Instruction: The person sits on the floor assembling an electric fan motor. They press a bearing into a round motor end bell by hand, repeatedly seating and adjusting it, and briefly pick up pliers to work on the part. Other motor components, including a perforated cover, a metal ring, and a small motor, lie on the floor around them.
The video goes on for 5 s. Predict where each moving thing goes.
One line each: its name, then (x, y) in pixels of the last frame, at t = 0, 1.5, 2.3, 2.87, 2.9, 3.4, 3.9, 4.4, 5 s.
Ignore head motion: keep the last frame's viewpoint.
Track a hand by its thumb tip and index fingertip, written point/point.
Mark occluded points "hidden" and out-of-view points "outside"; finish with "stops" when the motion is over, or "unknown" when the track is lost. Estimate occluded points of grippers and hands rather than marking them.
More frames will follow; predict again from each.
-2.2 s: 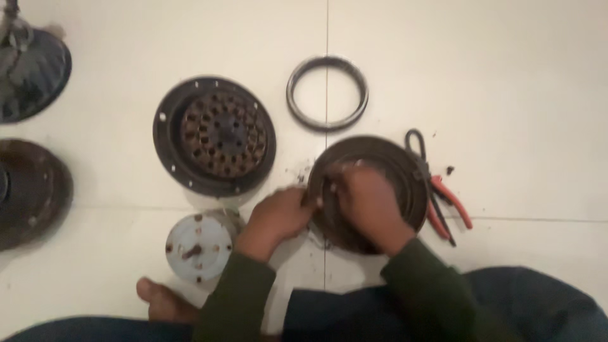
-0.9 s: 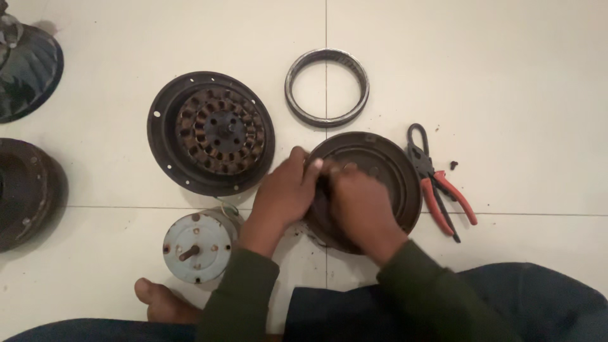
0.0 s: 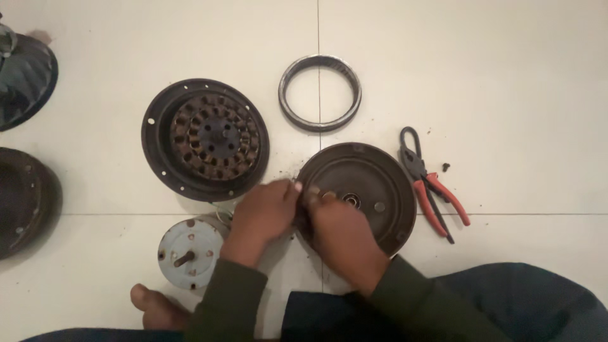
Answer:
dark round motor end bell: (355, 202) (348, 204) (346, 202) (343, 203) stops
reddish-brown sandpaper piece: (305, 206) hidden hidden hidden hidden (319, 180) stops
left hand: (300, 182)/(293, 193) (295, 168)/(291, 178) (297, 175)/(292, 173) (290, 178)/(286, 179) (292, 179)/(288, 178) (289, 170)/(289, 170) (289, 168)/(289, 170) (291, 175)/(291, 174) (290, 168)/(287, 170)
right hand: (324, 211)/(314, 191) (312, 199)/(312, 186) (313, 210)/(309, 197) (307, 198)/(300, 187) (305, 202)/(298, 189) (313, 195)/(308, 188) (308, 209)/(310, 203) (312, 199)/(309, 190) (309, 198)/(305, 190)

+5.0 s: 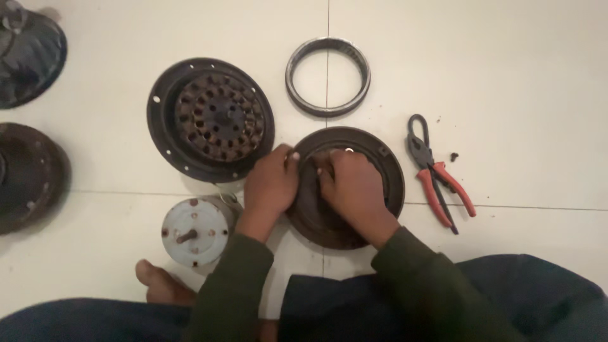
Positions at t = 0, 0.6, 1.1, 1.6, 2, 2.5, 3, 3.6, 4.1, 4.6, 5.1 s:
dark round motor end bell: (344, 188) (341, 188) (335, 188) (333, 191) (335, 189) (332, 188) (334, 188) (332, 190) (330, 196) stops
reddish-brown sandpaper piece: (322, 163) hidden hidden hidden hidden (304, 169) hidden hidden hidden hidden hidden
left hand: (294, 153)/(291, 155) (293, 147)/(292, 145) (294, 153)/(290, 147) (288, 145)/(291, 142) (275, 152)/(278, 150) (279, 161)/(281, 152) (286, 147)/(291, 146) (294, 146)/(294, 137) (284, 149)/(282, 156) (289, 153)/(292, 153) (281, 156)/(283, 152)
right hand: (312, 183)/(309, 175) (307, 183)/(311, 177) (296, 200)/(304, 195) (307, 180)/(310, 180) (299, 198)/(307, 194) (308, 190)/(306, 182) (313, 181)/(310, 171) (300, 197)/(305, 188) (310, 189)/(308, 182) (305, 193)/(304, 192) (301, 191)/(304, 185)

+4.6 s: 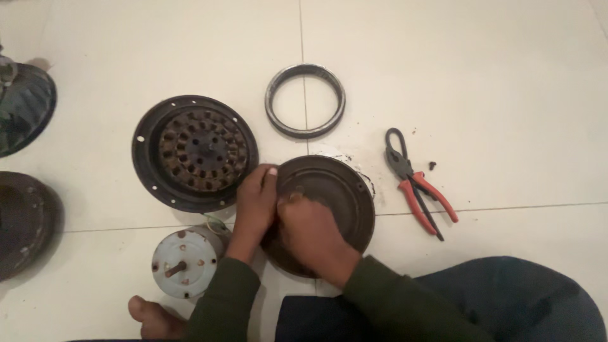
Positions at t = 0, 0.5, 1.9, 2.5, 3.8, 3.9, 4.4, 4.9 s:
dark round motor end bell: (316, 216) (320, 215) (323, 206) (356, 212) (329, 205) (321, 207) (314, 203) (315, 202)
left hand: (274, 176)/(277, 176) (266, 180)/(268, 175) (269, 184)/(271, 182) (236, 213)/(300, 184) (239, 158)/(297, 167) (235, 155)/(282, 167) (259, 171)/(267, 185) (263, 176)/(270, 194)
right hand: (292, 214)/(291, 213) (287, 213)/(290, 206) (367, 192)/(386, 166) (440, 174)/(400, 161) (430, 165)/(358, 179) (413, 171)/(349, 174) (384, 166)/(393, 170) (384, 200)/(386, 187)

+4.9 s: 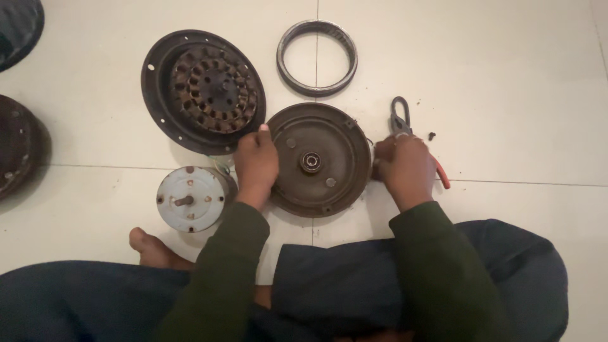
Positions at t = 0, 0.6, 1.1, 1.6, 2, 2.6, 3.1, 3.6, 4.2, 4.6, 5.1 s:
dark round motor end bell: (313, 160) (318, 159) (321, 161) (326, 162) (325, 164) (327, 164) (334, 172) (334, 172) (336, 165) (336, 160) (338, 152)
reddish-brown sandpaper piece: (382, 160) (286, 196) (287, 183) (290, 187) (284, 177) (290, 188) (304, 166) (310, 175) (307, 172) (307, 155) (301, 143)
left hand: (266, 128)/(270, 148) (274, 146)/(264, 150) (261, 136)/(275, 137) (274, 134)/(280, 131) (274, 149)/(273, 132) (275, 135)/(276, 141) (284, 151)/(277, 149) (290, 145)/(283, 148) (290, 147)/(286, 142) (285, 148)/(281, 149) (292, 143)/(282, 147)
right hand: (381, 161)/(383, 150) (293, 196)/(287, 183) (298, 187)/(290, 169) (306, 193)/(302, 176) (297, 186)/(306, 163) (300, 193)/(290, 181) (311, 184)/(307, 179) (308, 188)/(301, 181) (313, 182)/(302, 173) (311, 168)/(299, 160) (311, 162)/(300, 155)

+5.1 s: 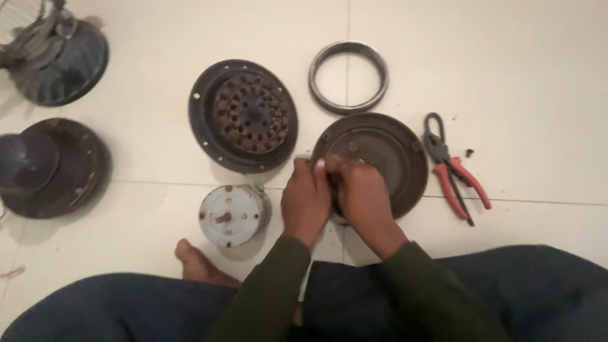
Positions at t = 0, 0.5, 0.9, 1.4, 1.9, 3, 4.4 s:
dark round motor end bell: (370, 169) (363, 168) (361, 172) (353, 171) (356, 173) (371, 177) (363, 183)
reddish-brown sandpaper piece: (333, 166) (340, 185) (330, 164) (334, 193) (323, 162) (339, 173) (332, 167)
left hand: (323, 160)/(313, 164) (319, 157)/(306, 148) (319, 160)/(299, 153) (307, 152)/(300, 140) (302, 157)/(301, 161) (316, 152)/(319, 139) (307, 161)/(306, 159)
right hand: (342, 179)/(331, 172) (339, 188)/(324, 175) (337, 179)/(338, 175) (334, 191)/(322, 177) (337, 181)/(330, 178) (349, 182)/(343, 181) (338, 181)/(335, 178)

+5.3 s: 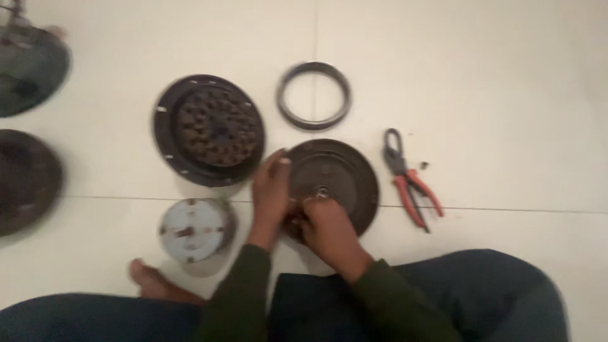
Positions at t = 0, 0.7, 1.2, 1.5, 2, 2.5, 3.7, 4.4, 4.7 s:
dark round motor end bell: (326, 193) (330, 195) (336, 193) (338, 191) (340, 190) (338, 190) (337, 184) stops
reddish-brown sandpaper piece: (295, 209) (301, 178) (309, 195) (308, 173) (310, 201) (313, 181) (306, 170) (305, 170) (303, 174)
left hand: (285, 164)/(284, 152) (284, 178)/(279, 176) (294, 167)/(289, 157) (292, 176)/(284, 177) (297, 163)/(287, 153) (298, 167)/(288, 160) (296, 180)/(286, 175) (287, 178)/(285, 166) (286, 182)/(285, 184)
right hand: (296, 213)/(290, 206) (306, 195)/(300, 190) (302, 207)/(301, 199) (316, 191)/(312, 189) (311, 202)/(316, 199) (314, 196)/(307, 177) (313, 191)/(308, 180) (315, 187)/(308, 181) (313, 192)/(306, 185)

